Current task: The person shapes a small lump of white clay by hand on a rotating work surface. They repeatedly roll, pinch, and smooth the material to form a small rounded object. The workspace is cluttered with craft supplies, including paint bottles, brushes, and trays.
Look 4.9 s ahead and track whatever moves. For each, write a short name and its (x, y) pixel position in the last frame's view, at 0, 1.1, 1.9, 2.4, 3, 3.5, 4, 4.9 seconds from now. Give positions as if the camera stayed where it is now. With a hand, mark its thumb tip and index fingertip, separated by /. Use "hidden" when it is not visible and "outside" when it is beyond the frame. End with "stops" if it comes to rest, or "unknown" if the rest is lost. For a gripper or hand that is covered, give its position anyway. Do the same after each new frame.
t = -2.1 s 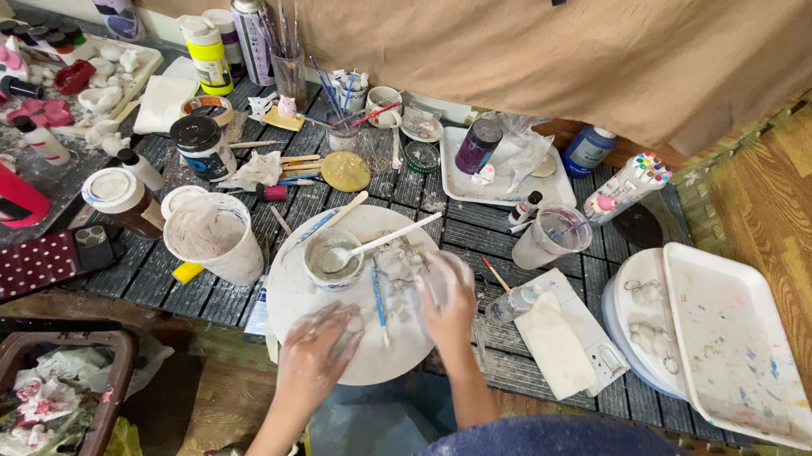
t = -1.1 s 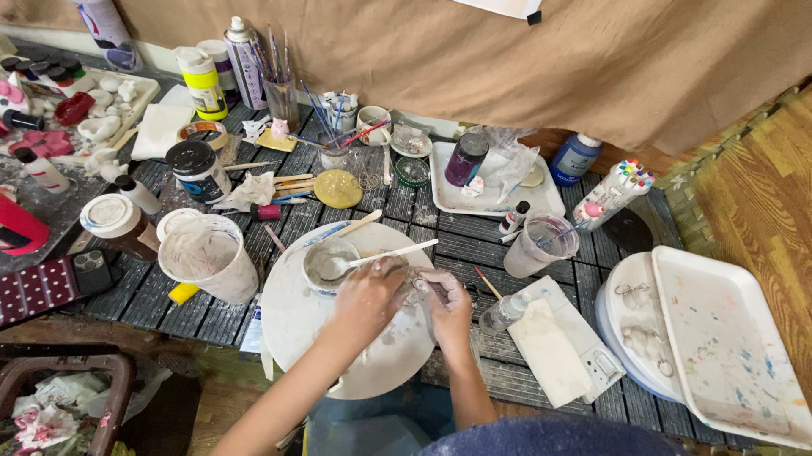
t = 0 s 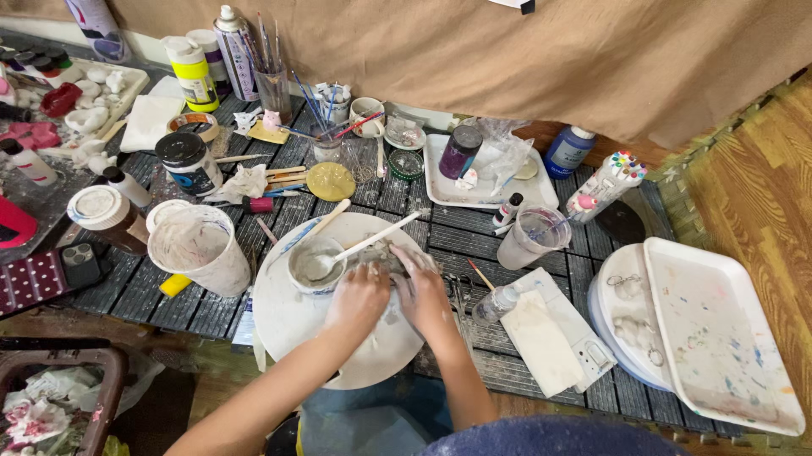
small rounded clay lump: hidden hidden hidden hidden (408, 310) (400, 323) (402, 318) (323, 329)
left hand: (373, 290)/(375, 269) (322, 329)/(319, 310) (324, 329)/(318, 311) (377, 338)/(367, 328) (350, 336)/(347, 330) (341, 344)/(337, 331) (348, 354)/(341, 330) (316, 351)/(315, 319)
right hand: (397, 277)/(393, 245) (366, 286)/(380, 267) (412, 282)/(413, 275) (394, 328)/(390, 315) (416, 316)/(407, 299) (400, 323)/(396, 313) (409, 325)/(405, 307) (393, 327)/(400, 316)

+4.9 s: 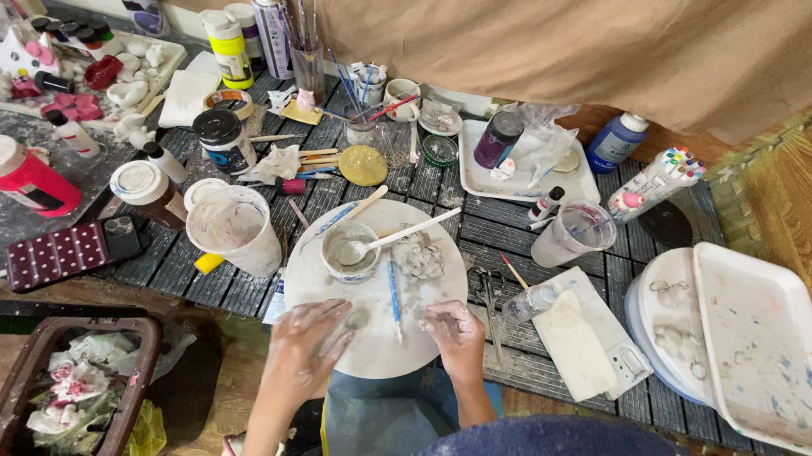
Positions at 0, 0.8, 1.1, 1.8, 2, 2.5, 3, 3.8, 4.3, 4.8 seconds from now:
blue metal-tipped sculpting tool: (334, 220) (334, 220) (334, 220) (334, 220) (334, 220) (334, 220) (429, 344) (416, 342) (426, 338) (420, 342)
left hand: (348, 338)/(347, 307) (365, 346)/(359, 314) (368, 350)/(356, 301) (335, 315)/(329, 301) (291, 279)/(295, 251) (294, 259)/(285, 243) (378, 356)/(360, 335) (369, 343)/(363, 314) stops
right hand: (423, 318)/(430, 308) (424, 314)/(425, 304) (427, 312)/(418, 297) (420, 319)/(414, 299) (447, 305)/(436, 289) (452, 311)/(449, 294) (414, 331)/(402, 336) (391, 346)/(395, 340) stops

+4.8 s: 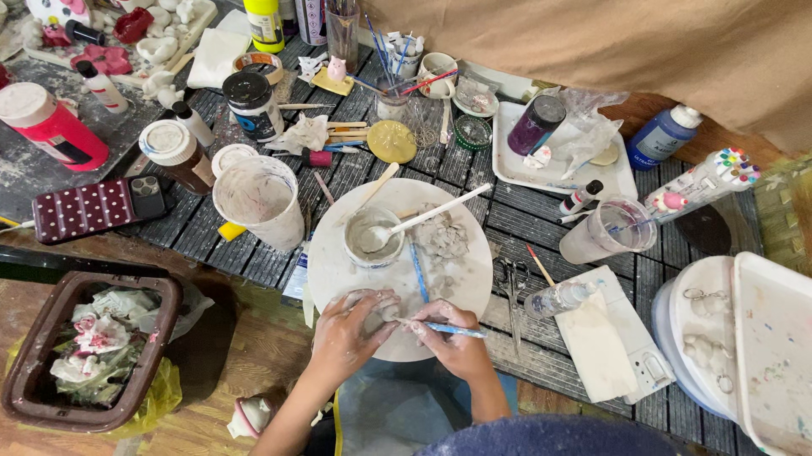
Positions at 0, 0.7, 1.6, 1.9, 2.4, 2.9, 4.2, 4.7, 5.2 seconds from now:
blue metal-tipped sculpting tool: (445, 328) (445, 330) (468, 321) stops
thin dark blue paintbrush: (632, 224) (632, 224) (632, 224) (637, 227) (527, 321) (467, 309) (674, 233) stops
left hand: (395, 327)/(392, 300) (395, 327)/(391, 298) (398, 328)/(392, 295) (404, 332)/(398, 302) (400, 325)/(390, 290) (399, 326)/(390, 290) (456, 294)/(461, 282) (444, 335)/(438, 324) (428, 326)/(447, 315)
right hand: (418, 325)/(419, 320) (416, 326)/(420, 323) (571, 299)/(579, 291) (617, 229)/(626, 218) (558, 324)/(552, 317) (504, 304)/(501, 297) (570, 316)/(577, 306) (450, 326)/(436, 306) (452, 319)/(449, 292)

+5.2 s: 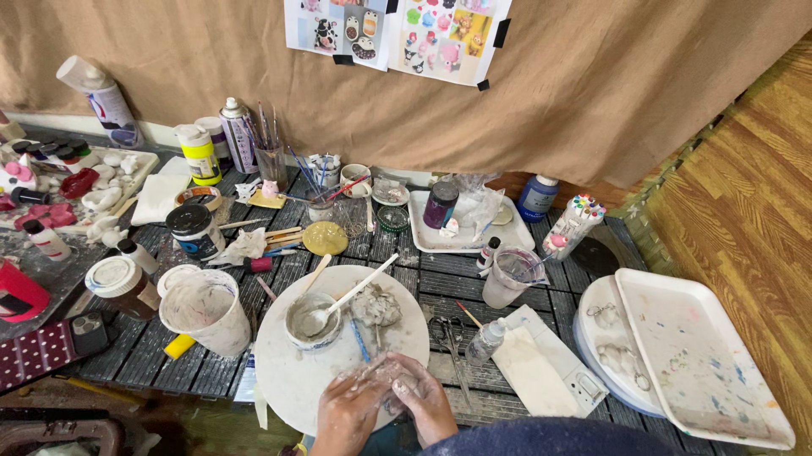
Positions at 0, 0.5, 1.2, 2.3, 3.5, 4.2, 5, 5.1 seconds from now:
small rounded clay lump: hidden (419, 374) (392, 367) hidden (432, 354) (408, 364) stops
left hand: (376, 395)/(390, 378) (386, 388)/(369, 338) (355, 334)/(393, 318) (340, 345)/(365, 286) (411, 357)/(408, 331) (407, 376)/(410, 351) (405, 369)/(398, 355) (403, 377)/(400, 358)
right hand: (397, 383)/(392, 360) (418, 369)/(413, 359) (398, 380)/(395, 354) (344, 380)/(377, 290) (433, 354)/(430, 338) (418, 367)/(408, 362) stops

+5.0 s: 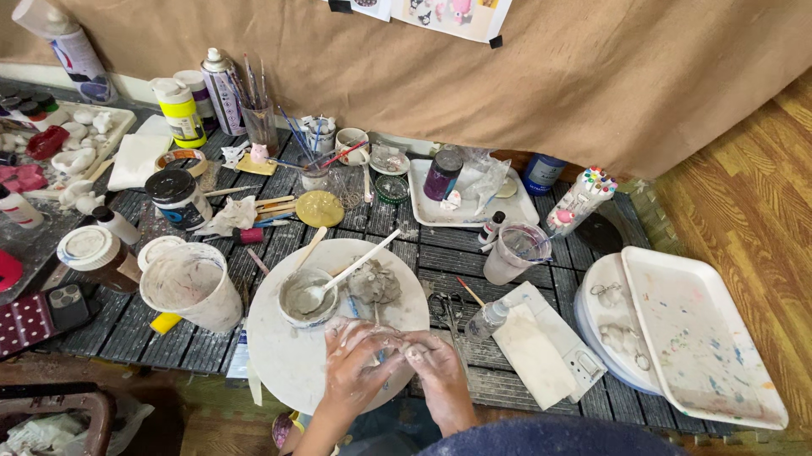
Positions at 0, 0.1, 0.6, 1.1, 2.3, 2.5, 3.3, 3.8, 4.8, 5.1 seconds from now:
left hand: (403, 355)/(396, 340) (402, 363)/(399, 343) (397, 368)/(406, 344) (400, 369)/(403, 346) (400, 369)/(403, 345) (401, 370)/(405, 347) (406, 380)/(406, 346) (403, 370)/(395, 342) (406, 367)/(370, 309) (407, 368)/(371, 311)
right hand: (409, 350)/(401, 339) (410, 351)/(406, 342) (405, 360)/(402, 353) (412, 351)/(402, 348) (417, 351)/(405, 350) (412, 355)/(405, 355) (417, 358)/(406, 350) (419, 359)/(414, 347) stops

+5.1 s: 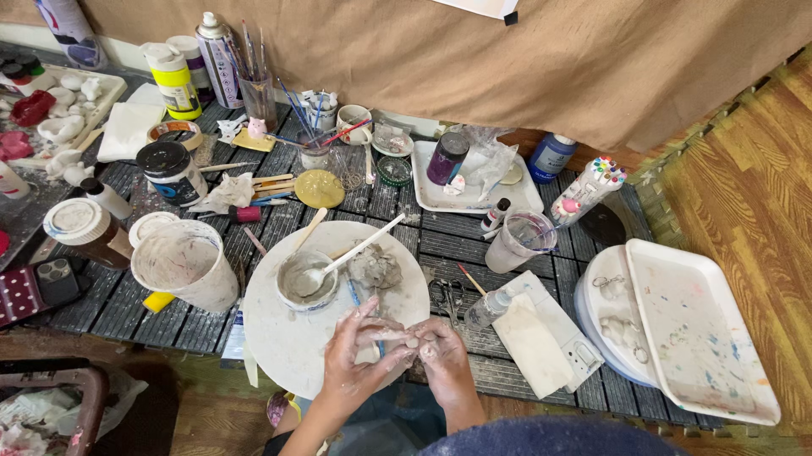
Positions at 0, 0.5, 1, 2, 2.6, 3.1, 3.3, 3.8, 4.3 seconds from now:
small rounded clay lump: (412, 342) (410, 342) (412, 348) (410, 348) (409, 347) (408, 353) (408, 353) (405, 350) (399, 354)
left hand: (408, 354)/(373, 296) (410, 358)/(392, 313) (410, 362)/(399, 321) (404, 362)/(394, 318) (406, 362)/(385, 318) (407, 366)/(389, 332) (410, 359)/(380, 330) (402, 362)/(370, 315) (402, 372)/(370, 320)
right hand: (424, 345)/(420, 336) (420, 344)/(414, 347) (414, 355)/(408, 350) (427, 352)/(410, 344) (416, 350)/(409, 347) (418, 352)/(412, 351) (418, 351)/(413, 349) (413, 353)/(408, 342) (413, 358)/(410, 345)

